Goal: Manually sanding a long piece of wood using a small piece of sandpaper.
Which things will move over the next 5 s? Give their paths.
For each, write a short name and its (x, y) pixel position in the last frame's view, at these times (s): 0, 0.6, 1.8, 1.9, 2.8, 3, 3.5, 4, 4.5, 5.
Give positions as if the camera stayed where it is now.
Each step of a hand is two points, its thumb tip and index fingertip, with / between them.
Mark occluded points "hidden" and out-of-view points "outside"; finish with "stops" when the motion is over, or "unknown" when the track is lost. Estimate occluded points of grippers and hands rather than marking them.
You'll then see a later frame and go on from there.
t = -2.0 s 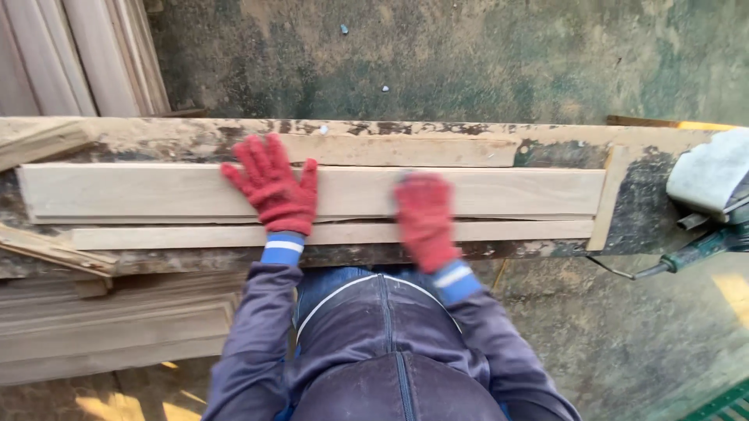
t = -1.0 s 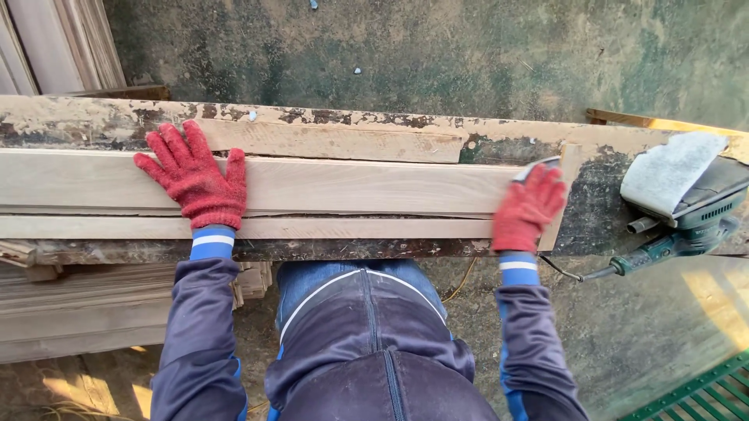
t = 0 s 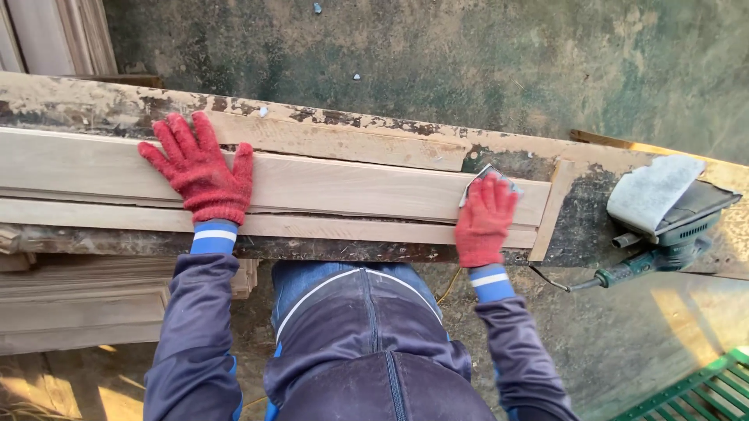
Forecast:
small piece of blue-gray sandpaper: (487, 184) (527, 183) (444, 183) (423, 188) (467, 184) (489, 184) (475, 185) (511, 203) (512, 202) (495, 196)
right hand: (460, 202)/(466, 180) (497, 197)/(512, 169) (426, 208)/(428, 184) (407, 212)/(405, 189) (435, 202)/(462, 173) (472, 201)/(472, 181) (466, 206)/(459, 184) (491, 213)/(496, 198) (483, 212)/(490, 196) (475, 201)/(476, 190)

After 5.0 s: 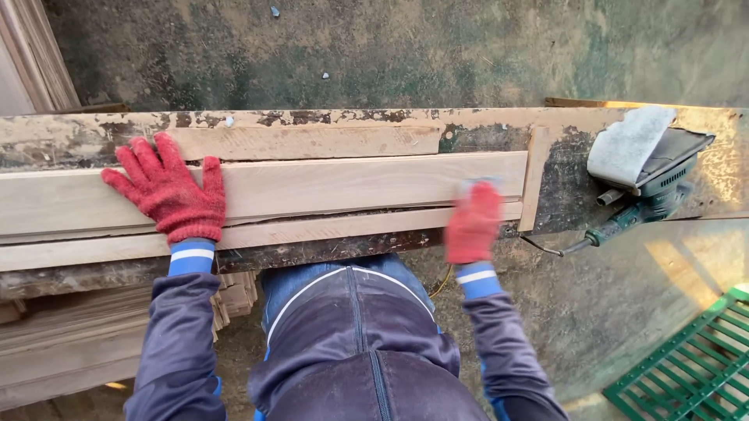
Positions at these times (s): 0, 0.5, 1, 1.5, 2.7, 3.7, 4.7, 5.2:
small piece of blue-gray sandpaper: (477, 187) (442, 188) (434, 191) (448, 189) (401, 176) (346, 196) (68, 196) outside
left hand: (215, 158)/(161, 135) (215, 157)/(158, 133) (210, 158)/(154, 135) (206, 158)/(149, 135) (200, 156)/(144, 134) outside outside outside
right hand: (458, 194)/(458, 183) (427, 202)/(425, 184) (421, 201)/(419, 185) (431, 197)/(430, 182) (388, 200)/(394, 171) (315, 208)/(333, 180) (73, 244)/(50, 201) outside

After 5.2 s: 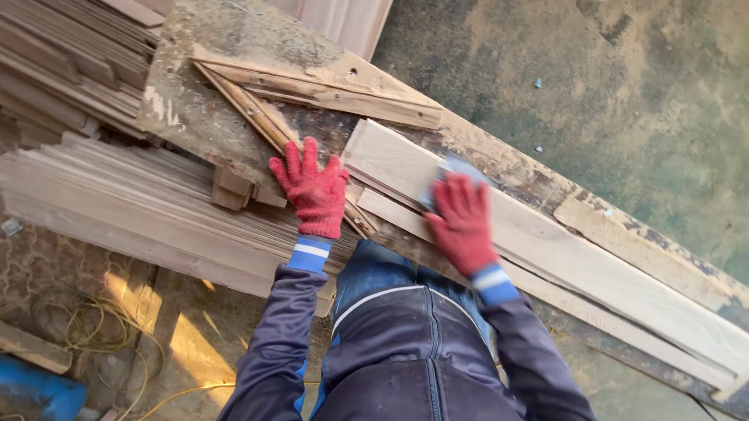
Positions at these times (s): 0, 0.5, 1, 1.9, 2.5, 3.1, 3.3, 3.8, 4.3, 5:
small piece of blue-gray sandpaper: (454, 181) (490, 215) (703, 348) (549, 232) (397, 148) (656, 299) (733, 339) (668, 311) (648, 304) (712, 340)
left hand: (347, 172)/(338, 161) (352, 177)/(341, 174) (550, 233)/(542, 200) (332, 150)/(320, 134) (356, 182)/(352, 142) (435, 185)/(420, 161) (573, 231)/(560, 200) (615, 249)/(597, 216) (612, 253)/(595, 220) (606, 323)/(640, 274)
right hand: (424, 218)/(434, 186) (463, 244)/(480, 211) (673, 340)/(699, 333) (528, 258)/(538, 234) (384, 181)/(391, 150) (632, 313)/(654, 293) (701, 343)/(721, 328) (651, 324)/(664, 305) (636, 313)/(654, 296) (680, 340)/(713, 326)

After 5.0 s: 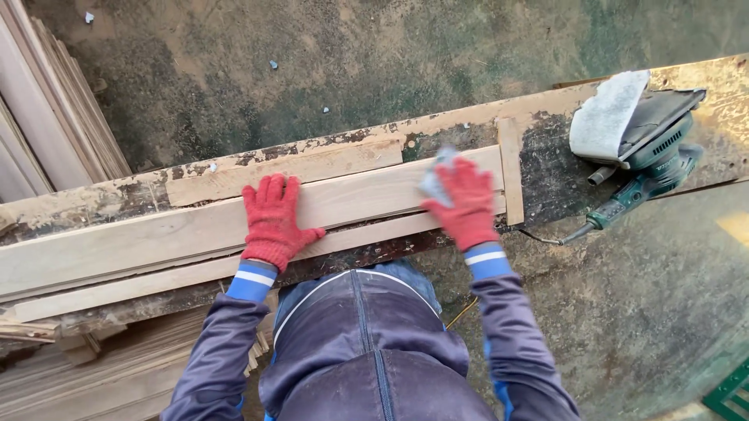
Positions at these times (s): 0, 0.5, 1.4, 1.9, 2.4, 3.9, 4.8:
small piece of blue-gray sandpaper: (441, 177) (358, 184) (376, 177) (356, 172) (351, 168) (425, 161) (505, 162)
left hand: (321, 239)/(296, 181) (305, 240)/(277, 207) (272, 240)/(241, 224) (274, 240)/(236, 215) (271, 237)/(234, 211) (272, 240)/(234, 212) (274, 243)/(234, 216)
right hand: (420, 198)/(431, 164) (373, 201)/(356, 186) (382, 180)/(377, 150) (359, 174)/(357, 168) (354, 169)/(352, 162) (433, 161)/(425, 161) (510, 162)/(504, 158)

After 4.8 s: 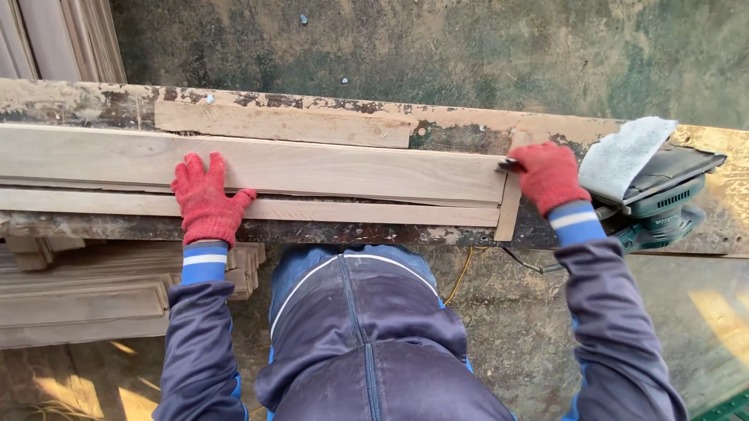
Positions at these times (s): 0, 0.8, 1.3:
small piece of blue-gray sandpaper: (509, 165) (374, 187) (556, 198)
left hand: (253, 192)/(216, 154) (251, 186)/(213, 148) (283, 188)/(243, 133)
right hand: (513, 165)/(509, 160) (401, 184)/(385, 182) (554, 209)/(572, 184)

